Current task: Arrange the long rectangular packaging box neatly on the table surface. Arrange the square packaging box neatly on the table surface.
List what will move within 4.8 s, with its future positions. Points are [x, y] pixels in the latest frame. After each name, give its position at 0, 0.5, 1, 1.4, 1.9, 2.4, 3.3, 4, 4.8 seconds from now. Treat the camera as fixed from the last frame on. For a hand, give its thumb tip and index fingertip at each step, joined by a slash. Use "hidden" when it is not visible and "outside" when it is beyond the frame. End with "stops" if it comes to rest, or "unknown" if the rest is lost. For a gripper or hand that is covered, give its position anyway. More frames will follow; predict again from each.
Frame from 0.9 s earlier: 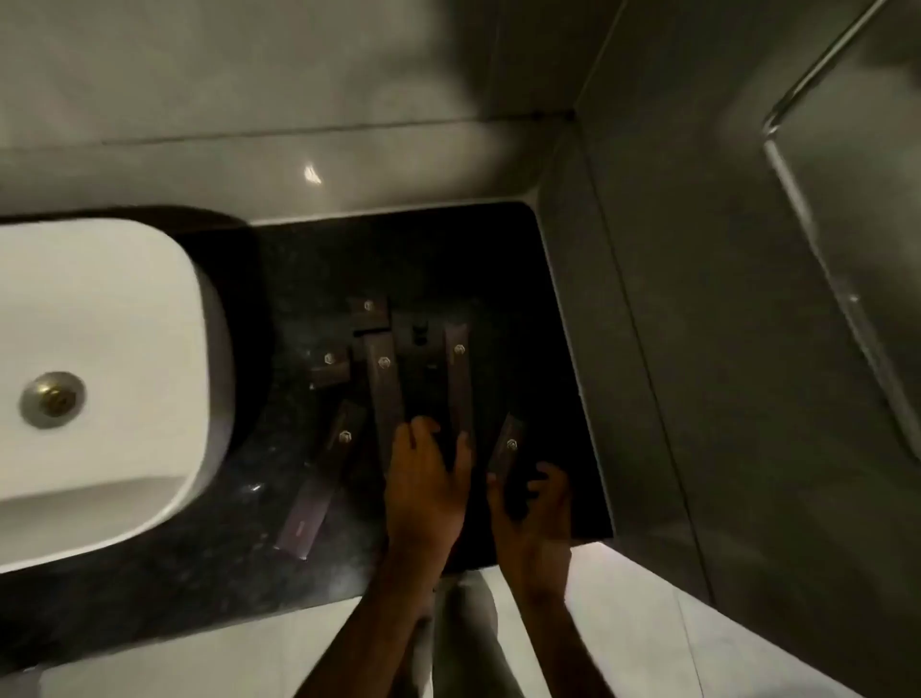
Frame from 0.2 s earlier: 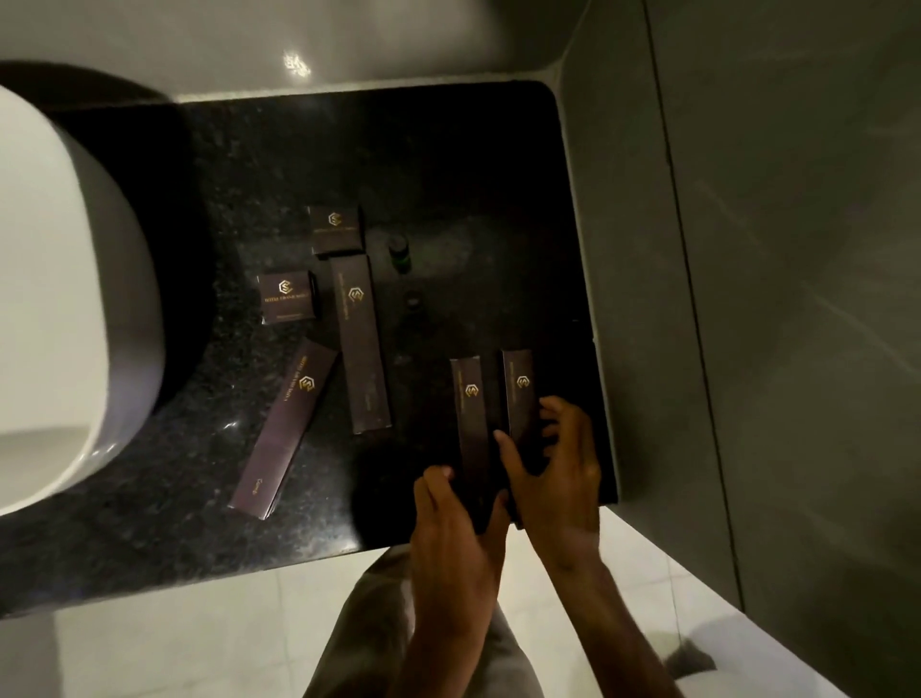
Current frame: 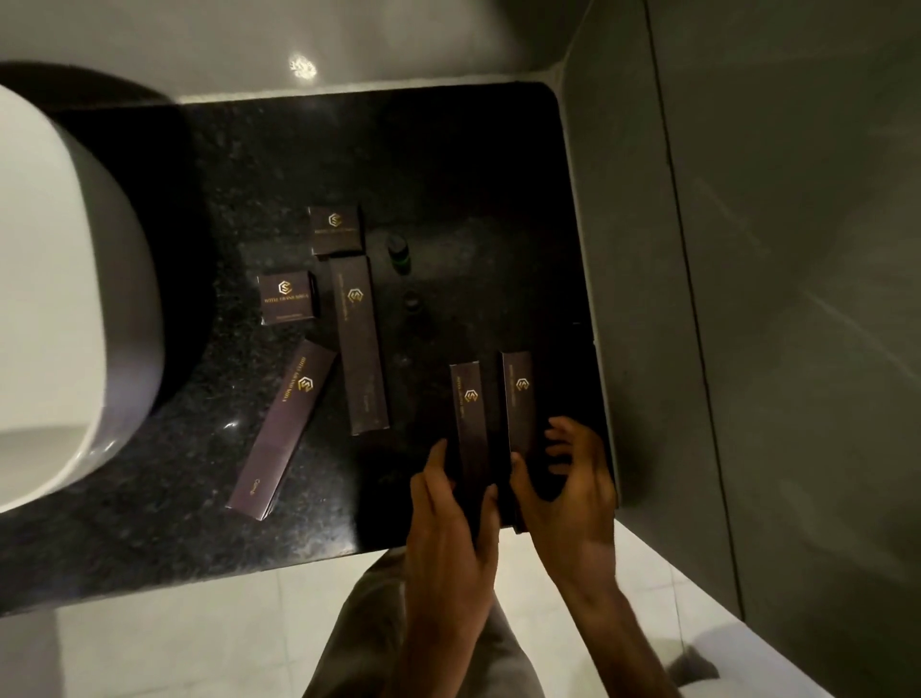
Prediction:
wide long brown box: [360, 345] [360, 345] [360, 345] [360, 345] [355, 332] [357, 349] [377, 455] stops
long purple-brown box: [282, 429] [282, 429] [282, 429] [282, 429] [289, 421] [290, 459] [281, 473] stops
small square brown box: [335, 229] [335, 229] [335, 229] [335, 229] [335, 229] [335, 229] [327, 231] [362, 295] [353, 292]
small dark bottle: [413, 308] [456, 297] [497, 287] hidden hidden hidden hidden hidden hidden
left hand: [497, 488]/[451, 449] [421, 411]/[402, 380] [425, 279]/[419, 245] [465, 306]/[445, 256] [316, 478]/[255, 433] [328, 510]/[272, 497] [278, 361]/[241, 308] [295, 334]/[274, 270] [291, 336]/[271, 260]
right hand: [514, 459]/[551, 425] [431, 337]/[461, 291] [481, 293]/[490, 267] [488, 304]/[520, 237] [319, 344]/[357, 300] [327, 412]/[362, 360] [313, 295]/[322, 221] [354, 330]/[351, 271] [349, 336]/[342, 247]

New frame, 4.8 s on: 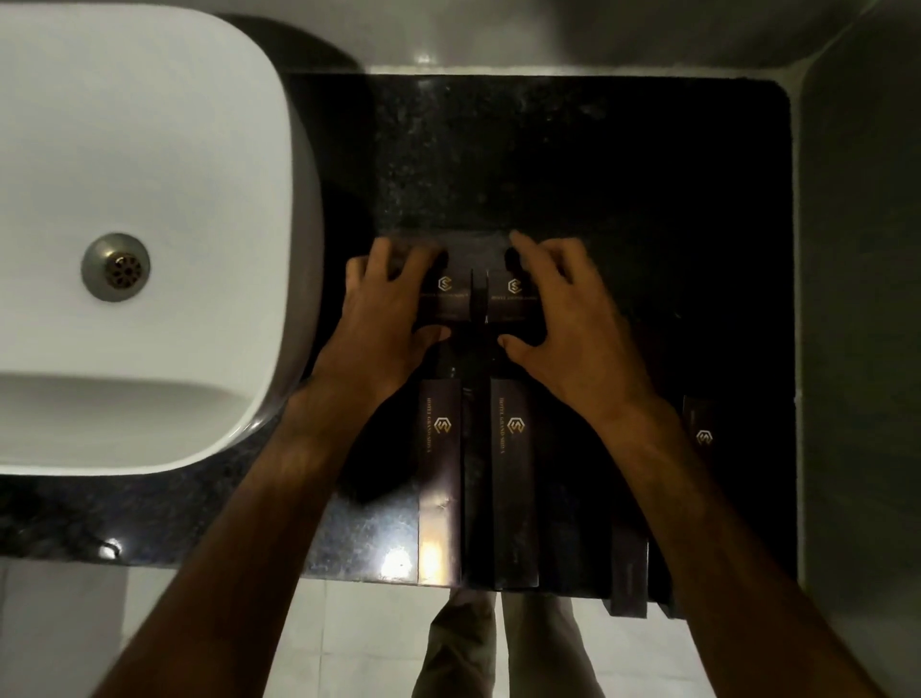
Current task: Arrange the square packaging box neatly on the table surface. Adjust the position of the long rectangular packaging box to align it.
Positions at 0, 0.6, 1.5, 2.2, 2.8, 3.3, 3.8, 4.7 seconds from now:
slim long brown box: [629, 547] [629, 547] [629, 547] [629, 547] [676, 512] [660, 499] [656, 487] [629, 484]
slim long brown box: [699, 439] [699, 439] [699, 439] [699, 439] [695, 501] [688, 496] [699, 496] [697, 500]
wide long brown box: [514, 482] [514, 476] [512, 480] [536, 471] stops
left hand: [442, 333]/[439, 247] [438, 550]/[425, 449] [427, 549]/[422, 450] [585, 568]/[579, 464] [648, 572]/[645, 452] [651, 560]/[646, 444] [671, 560]/[660, 436] [644, 312]/[640, 281]
right hand: [504, 343]/[519, 243] [507, 542]/[519, 452] [509, 543]/[523, 456] [707, 543]/[734, 473] [693, 558]/[714, 471] [694, 554]/[715, 468] [711, 552]/[739, 461] [680, 318]/[692, 290]

